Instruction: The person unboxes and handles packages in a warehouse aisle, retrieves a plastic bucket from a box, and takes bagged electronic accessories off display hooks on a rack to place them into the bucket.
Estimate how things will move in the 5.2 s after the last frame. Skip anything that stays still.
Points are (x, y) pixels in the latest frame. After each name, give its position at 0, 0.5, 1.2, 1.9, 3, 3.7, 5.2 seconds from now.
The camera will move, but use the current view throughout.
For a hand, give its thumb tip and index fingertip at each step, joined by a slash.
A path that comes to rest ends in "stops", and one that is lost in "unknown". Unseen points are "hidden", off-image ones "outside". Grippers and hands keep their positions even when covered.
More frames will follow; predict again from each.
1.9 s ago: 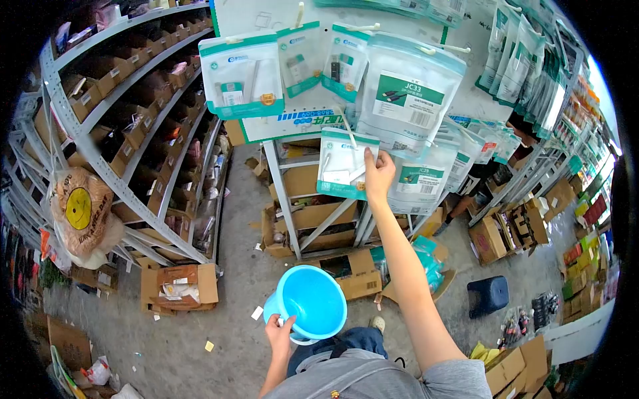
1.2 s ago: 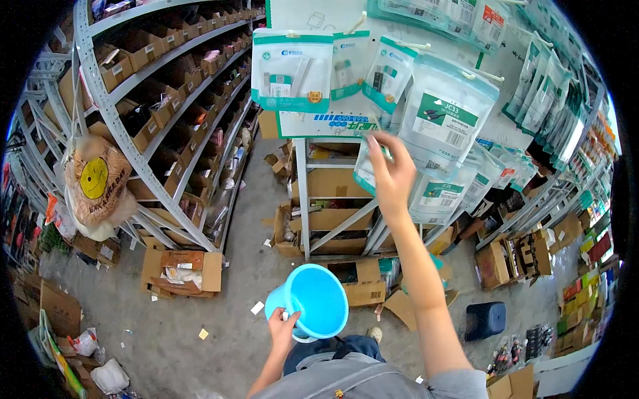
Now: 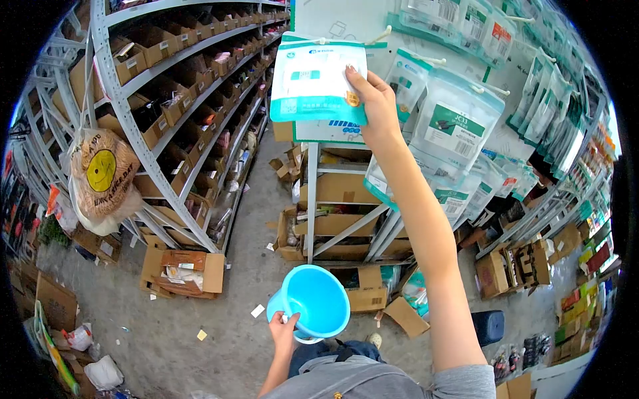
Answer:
blue plastic bucket: (312, 303) (306, 301) (311, 299) (328, 301) (325, 300) (309, 311) (318, 308)
small teal and white accessory packet: (318, 83) (314, 85) (397, 175) (401, 201) (387, 177) (387, 177) hidden
small teal and white accessory packet: hidden hidden (310, 77) (310, 77) (310, 77) (309, 77) (394, 192)
left hand: (297, 314)/(292, 313) (293, 313)/(287, 312) (297, 311)/(292, 310) (311, 310)/(306, 309) (310, 310)/(305, 308) (297, 319)/(291, 319) (304, 316)/(299, 314)
right hand: (351, 67)/(343, 74) (334, 76)/(336, 61) (417, 174)/(414, 166) (418, 202)/(416, 196) (415, 198)/(416, 199) (335, 91)/(334, 93) (408, 201)/(404, 198)

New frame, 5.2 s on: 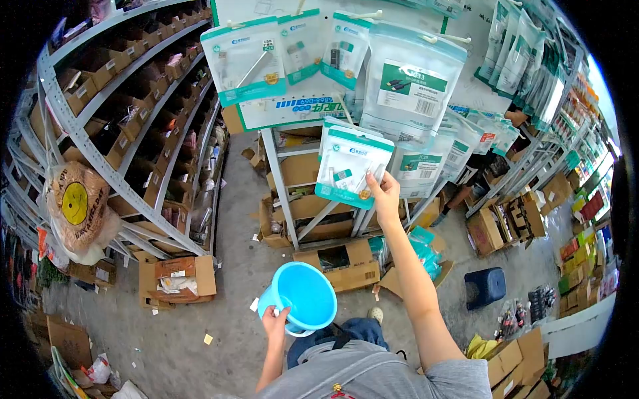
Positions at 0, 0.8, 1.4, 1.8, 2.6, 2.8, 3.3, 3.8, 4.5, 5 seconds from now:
blue plastic bucket: (301, 297) (311, 298) (326, 301) (353, 284) (365, 288) (372, 285) (374, 282) (372, 287) (380, 284) (361, 285)
small teal and white accessory packet: (351, 168) (347, 150) stops
large JC33 cable bag: (411, 86) (411, 86) (411, 86) (411, 86) (429, 87) (437, 93) (460, 110) (522, 103) (466, 97) (467, 99)
left hand: (288, 308)/(282, 307) (297, 308)/(291, 306) (311, 309)/(303, 307) (339, 295)/(333, 295) (353, 298)/(345, 298) (360, 296)/(351, 295) (365, 294)/(357, 294) (364, 299)/(357, 299) (372, 296)/(364, 298) (357, 298)/(349, 298)
right hand: (370, 174)/(366, 171) (360, 157)/(362, 156) (394, 182)/(395, 185) (447, 129)/(448, 123) (447, 116)/(446, 110) (460, 117)/(457, 111) (488, 120)/(470, 111) (533, 119)/(525, 110) (490, 112)/(479, 103) (488, 115)/(478, 106)

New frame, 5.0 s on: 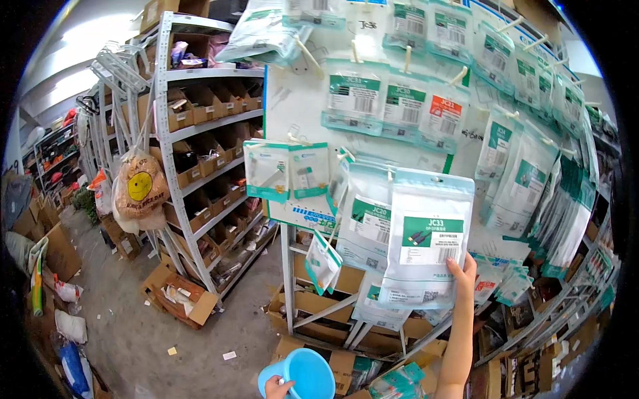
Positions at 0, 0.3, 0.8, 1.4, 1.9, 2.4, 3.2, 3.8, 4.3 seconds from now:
blue plastic bucket: (301, 376) (298, 375) (271, 366) (254, 358) (253, 362) (249, 358) (252, 358) (257, 357) (259, 358)
large JC33 cable bag: (428, 241) (407, 201) (296, 99) (292, 99) (293, 107) (302, 105) (318, 77) (320, 68) (317, 111)
left hand: (290, 383)/(284, 380) (290, 381)/(284, 379) (260, 371)/(257, 367) (242, 361)/(238, 359) (239, 366)/(235, 364) (235, 360)/(232, 358) (242, 360)/(238, 359) (247, 360)/(243, 357) (248, 359)/(244, 359)
right hand: (448, 260)/(447, 250) (438, 227)/(436, 215) (307, 94)/(312, 99) (300, 93)/(308, 100) (304, 101)/(311, 111) (313, 96)/(319, 105) (329, 58)/(325, 71) (320, 46)/(317, 60) (315, 99)/(327, 106)

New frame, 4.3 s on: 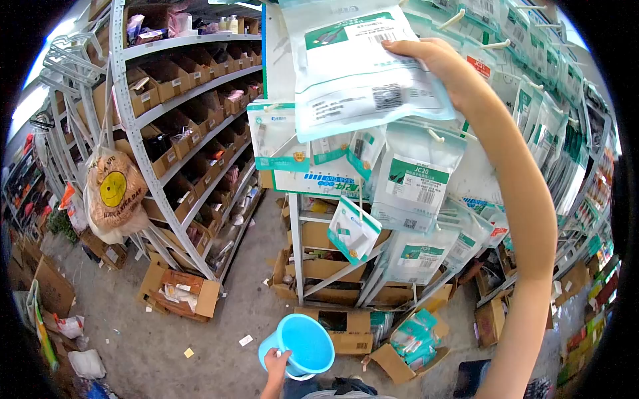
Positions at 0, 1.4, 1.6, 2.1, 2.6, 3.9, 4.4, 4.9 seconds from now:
blue plastic bucket: (300, 346) (322, 343) (327, 345) (329, 351) (328, 351) (326, 353) (319, 358) (315, 369)
large JC33 cable bag: (361, 62) (328, 68) stops
large JC20 cable bag: (416, 181) (416, 181) (432, 182) (442, 198) (459, 190) (411, 178) stops
left hand: (290, 351)/(284, 351) (308, 348)/(301, 347) (315, 349)/(308, 349) (317, 355)/(311, 355) (319, 356)/(313, 356) (311, 353)/(305, 352) (302, 361)/(296, 359) (299, 383)/(296, 387)
right hand: (388, 48)/(387, 57) (440, 194)/(444, 197) (429, 205)/(437, 205) (452, 202)/(443, 198) (476, 193)/(459, 196) (472, 301)/(468, 302) (456, 334)/(452, 334) (443, 328)/(443, 328)

